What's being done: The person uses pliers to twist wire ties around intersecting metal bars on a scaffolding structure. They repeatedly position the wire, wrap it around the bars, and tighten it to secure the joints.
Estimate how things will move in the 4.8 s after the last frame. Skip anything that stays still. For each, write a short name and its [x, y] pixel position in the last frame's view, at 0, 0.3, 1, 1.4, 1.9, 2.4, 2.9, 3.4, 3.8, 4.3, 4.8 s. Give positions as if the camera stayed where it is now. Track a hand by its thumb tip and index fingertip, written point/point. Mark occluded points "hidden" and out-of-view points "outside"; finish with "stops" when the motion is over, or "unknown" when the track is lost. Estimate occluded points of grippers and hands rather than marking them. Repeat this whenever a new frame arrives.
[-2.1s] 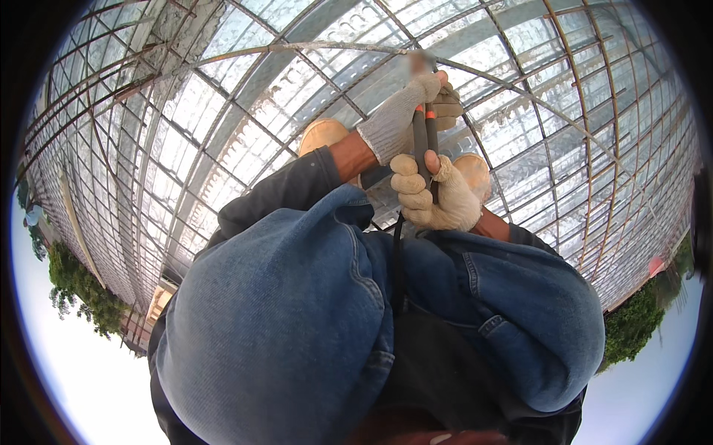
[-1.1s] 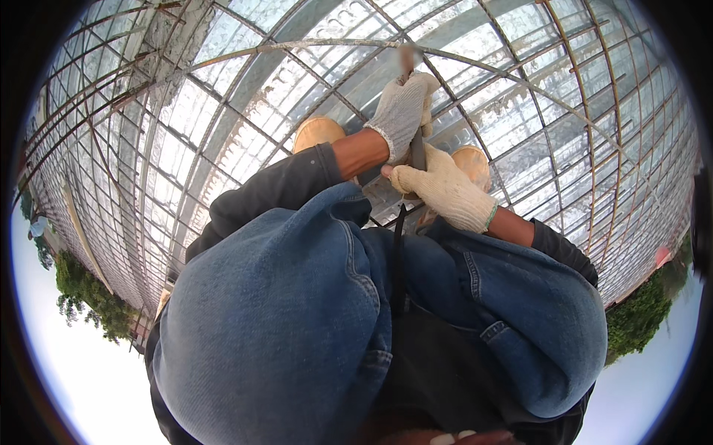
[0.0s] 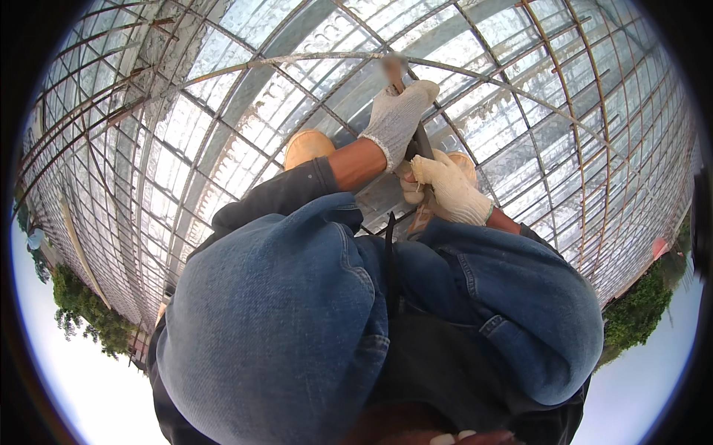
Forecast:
pliers with black and orange handles: [412, 120] [421, 112] [420, 114] [436, 110] [437, 88] [417, 113] [411, 117] [408, 115] [407, 120] [417, 121] [408, 116]
left hand: [433, 84]/[420, 97] [423, 74]/[435, 88] [405, 62]/[416, 91] [443, 65]/[447, 84] [442, 56]/[453, 78] [422, 79]/[435, 88] [409, 81]/[433, 99] [395, 83]/[431, 90] [436, 99]/[439, 112] [446, 95]/[443, 109] [412, 79]/[423, 98]
right hand: [411, 166]/[401, 162] [438, 152]/[415, 158] [455, 154]/[417, 157] [453, 159]/[466, 121] [463, 121]/[465, 98] [439, 127]/[409, 154] [416, 144]/[397, 153] [419, 135]/[385, 142] [417, 140]/[394, 152] [402, 180]/[420, 168] [407, 155]/[389, 160]

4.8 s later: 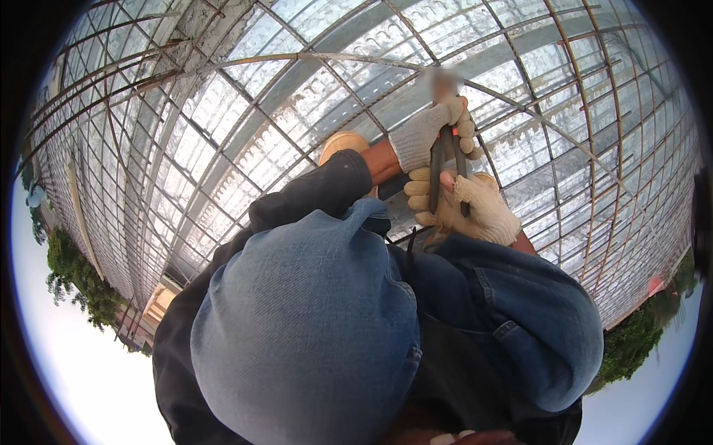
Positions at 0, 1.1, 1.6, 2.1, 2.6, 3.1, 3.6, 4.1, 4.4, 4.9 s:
pliers with black and orange handles: [447, 133] [452, 135] [444, 137] [454, 136] [452, 123] [491, 130] [600, 248] [545, 164] [508, 142] [499, 129]
left hand: [454, 98]/[461, 118] [475, 114]/[473, 120] [479, 109]/[469, 126] [447, 126]/[438, 121] [418, 74]/[400, 59] [417, 77]/[389, 68] [416, 82]/[393, 72] [397, 66]/[395, 45] [494, 145]/[490, 120] [490, 120]/[475, 112]
right hand: [443, 171]/[423, 173] [437, 173]/[452, 174] [442, 167]/[418, 172] [460, 173]/[426, 174] [441, 168]/[430, 164] [474, 174]/[461, 169] [570, 260]/[562, 249] [530, 206]/[525, 199] [511, 195]/[516, 173] [528, 176]/[523, 152]

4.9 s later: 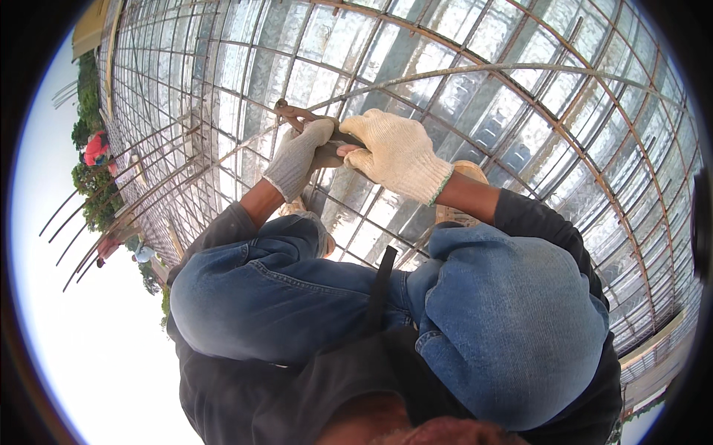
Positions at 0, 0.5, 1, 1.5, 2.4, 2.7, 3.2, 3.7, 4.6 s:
pliers with black and orange handles: [329, 131] [403, 99] [431, 118] [405, 126] [325, 52] [343, 40] [324, 39] stops
short thin wire tie: hidden hidden hidden [447, 95] [481, 100] [472, 81] [464, 83] [469, 89] [448, 82]
left hand: [322, 129]/[332, 125] [403, 98]/[408, 89] [431, 118]/[438, 110] [406, 112]/[420, 116] [331, 37]/[342, 44] [342, 26]/[335, 31] [443, 69]/[438, 60] [458, 83]/[458, 71] [451, 81]/[454, 70]
right hand: [341, 157]/[353, 134] [437, 144]/[436, 111] [448, 131]/[453, 108] [447, 117]/[445, 109] [496, 115]/[501, 107] [476, 93]/[476, 86] [469, 89]/[461, 94] [473, 99]/[471, 102] [440, 95]/[442, 93]

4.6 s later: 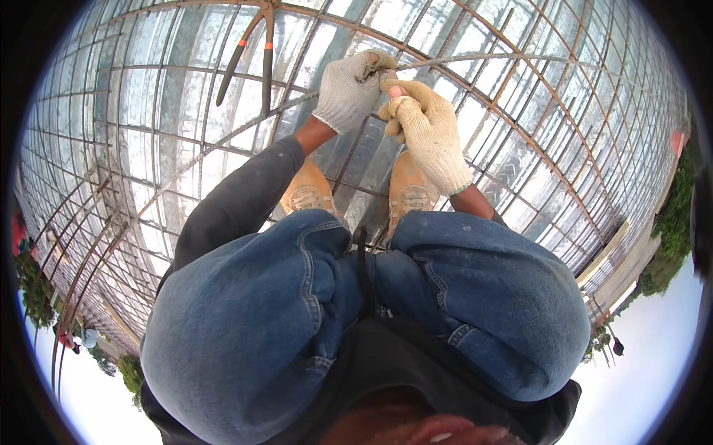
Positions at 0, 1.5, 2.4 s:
left hand: [390, 73]/[389, 62] [433, 64]/[434, 61] [285, 27]/[270, 10]
right hand: [394, 91]/[387, 88] [378, 104]/[380, 86] [369, 131]/[380, 76]

